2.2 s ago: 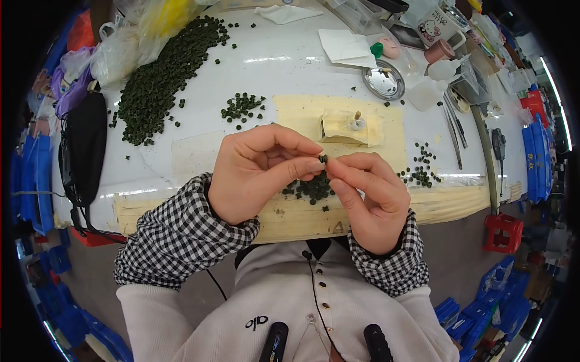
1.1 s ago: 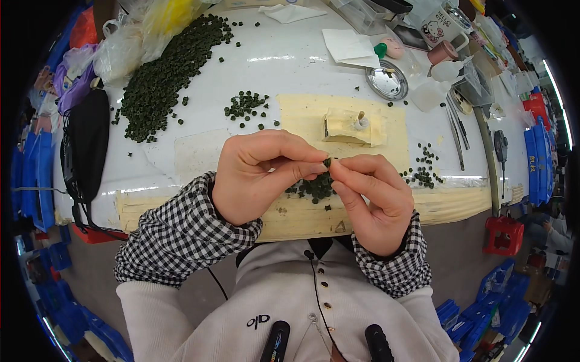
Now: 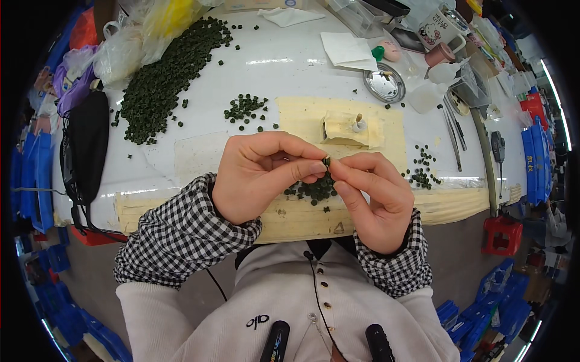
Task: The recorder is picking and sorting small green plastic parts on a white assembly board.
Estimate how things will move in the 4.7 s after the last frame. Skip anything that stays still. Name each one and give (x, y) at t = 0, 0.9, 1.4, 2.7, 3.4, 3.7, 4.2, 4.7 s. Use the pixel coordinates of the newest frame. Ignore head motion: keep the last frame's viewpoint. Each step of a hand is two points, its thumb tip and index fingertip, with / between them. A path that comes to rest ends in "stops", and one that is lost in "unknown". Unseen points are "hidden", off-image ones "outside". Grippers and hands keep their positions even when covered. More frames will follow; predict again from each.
needle applicator with wooden handle: (359, 119) (359, 119) (384, 134) (361, 118) (366, 117) stops
small green plastic part: (326, 162) (316, 152) (318, 153) (320, 155) (319, 154) (320, 155) stops
left hand: (311, 166)/(320, 158) (305, 154)/(311, 148) (304, 157)/(311, 149) (307, 159)/(313, 149) (302, 162)/(314, 151) (305, 165)/(315, 149) (304, 166)/(315, 152) (307, 165)/(315, 154)
right hand: (339, 185)/(331, 163) (366, 128)/(373, 115) (392, 130)/(400, 124) (369, 120)/(376, 113) (335, 183)/(325, 156) (337, 182)/(328, 155) stops

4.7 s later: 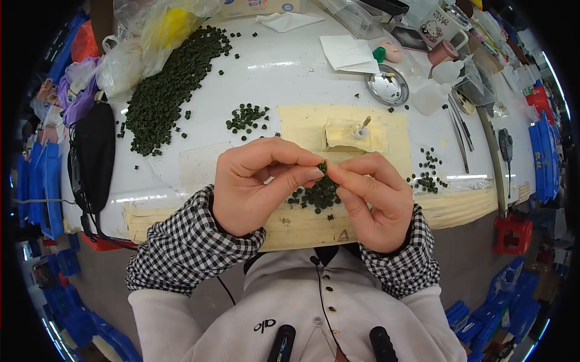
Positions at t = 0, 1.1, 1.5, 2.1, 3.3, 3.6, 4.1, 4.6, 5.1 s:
left hand: (307, 174)/(316, 163) (250, 222)/(251, 224) (244, 266)/(247, 257) (225, 230)/(227, 234) (239, 191)/(240, 196) (240, 188)/(241, 194) (241, 186)/(243, 192) (206, 251)/(205, 258) (162, 202)/(152, 205)
right hand: (339, 190)/(329, 164) (378, 178)/(376, 158) (394, 178)/(383, 159) (399, 192)/(382, 177) (393, 205)/(374, 181) (389, 203)/(372, 183) (387, 205)/(371, 183) (390, 214)/(373, 196) (385, 206)/(369, 188)

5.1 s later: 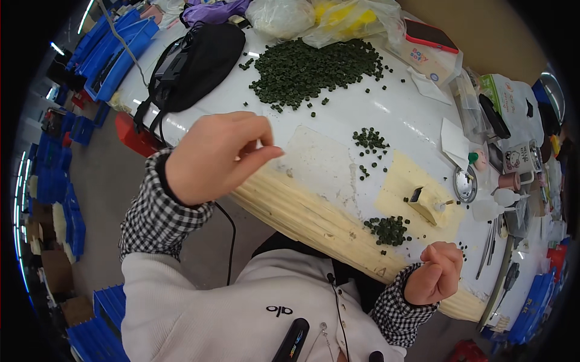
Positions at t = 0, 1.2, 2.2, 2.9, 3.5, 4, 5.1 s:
small green plastic part: hidden hidden hidden (431, 202) (430, 217) (428, 225) (432, 215)
left hand: (272, 152)/(259, 147) (311, 104)/(314, 98) (383, 166)/(382, 162) (425, 196)/(436, 194) (424, 212)/(430, 211) (423, 218)/(427, 220) (427, 213)/(430, 211)
right hand: (435, 263)/(429, 247) (419, 263)/(418, 250) (445, 263)/(450, 258) (442, 240)/(448, 226) (432, 235)/(440, 222) (424, 235)/(433, 225) (428, 232)/(436, 217)

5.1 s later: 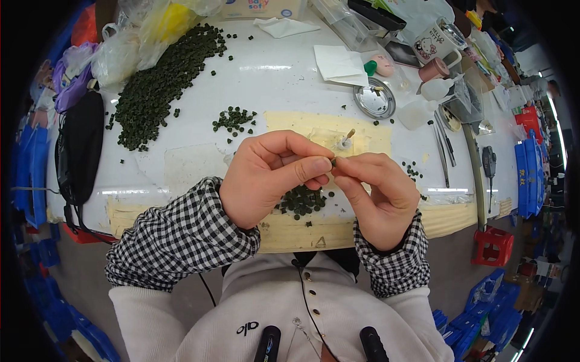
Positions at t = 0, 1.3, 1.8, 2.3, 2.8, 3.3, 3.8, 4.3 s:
needle applicator with wooden handle: (350, 135) (350, 135) (350, 135) (349, 132) (352, 152) (353, 152) (353, 136) (356, 140)
small green plastic part: (333, 162) (325, 152) (325, 152) (323, 151) (325, 157) (327, 159) (324, 154) (328, 160)
right hand: (341, 182)/(338, 162) (343, 182)/(331, 151) (342, 181)/(333, 152) (353, 138)/(359, 128) (370, 146)/(370, 138) (371, 144)/(365, 139) (360, 140)/(367, 131) (339, 167)/(342, 156)

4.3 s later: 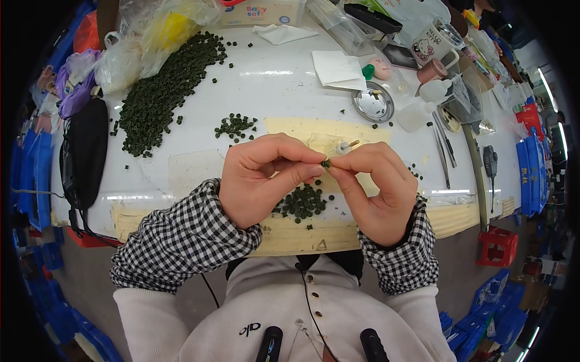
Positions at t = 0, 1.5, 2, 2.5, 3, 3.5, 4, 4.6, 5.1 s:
small green plastic part: (326, 164) (327, 165) (323, 162) (323, 161) (323, 159) (313, 151) hidden hidden hidden
left hand: (310, 171)/(318, 160) (309, 173)/(321, 161) (306, 170)/(316, 158) (307, 170)/(317, 158) (308, 169)/(318, 154) (305, 161)/(308, 145) (289, 199)/(308, 194) (258, 134)/(260, 127) (258, 147)/(257, 140)
right hand: (337, 170)/(339, 159) (339, 176)/(344, 162) outside/(454, 359) outside outside outside (401, 259)/(410, 225) (402, 198)/(406, 191) (395, 193)/(398, 189)

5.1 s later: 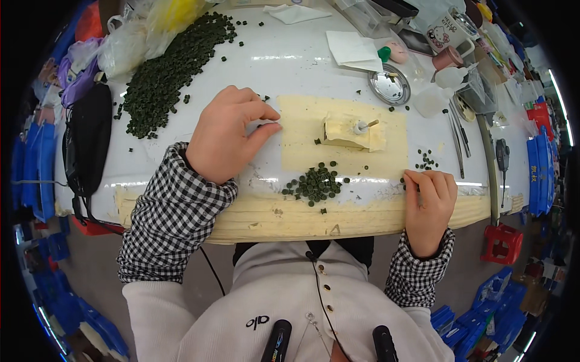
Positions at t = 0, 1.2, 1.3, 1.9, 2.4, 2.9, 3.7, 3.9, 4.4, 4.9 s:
needle applicator with wooden handle: (372, 124) (372, 124) (372, 124) (372, 124) (372, 124) (372, 124) (372, 124) (372, 124) (371, 124) (362, 153)
left hand: (270, 126)/(269, 119) (313, 162)/(329, 148) (312, 160)/(327, 147) (314, 158)/(326, 158) (309, 163)/(319, 149) (307, 156)/(317, 142) (309, 160)/(319, 149) (308, 160)/(318, 148) (307, 160)/(315, 147) (308, 165)/(318, 154)
right hand: (410, 179)/(414, 175) (362, 175)/(356, 158) (354, 174)/(349, 158) (339, 171)/(341, 159) (334, 177)/(328, 156) (336, 176)/(327, 150) (335, 177)/(325, 156) (336, 176)/(327, 155) (376, 131)/(378, 119) (376, 150)/(383, 142)

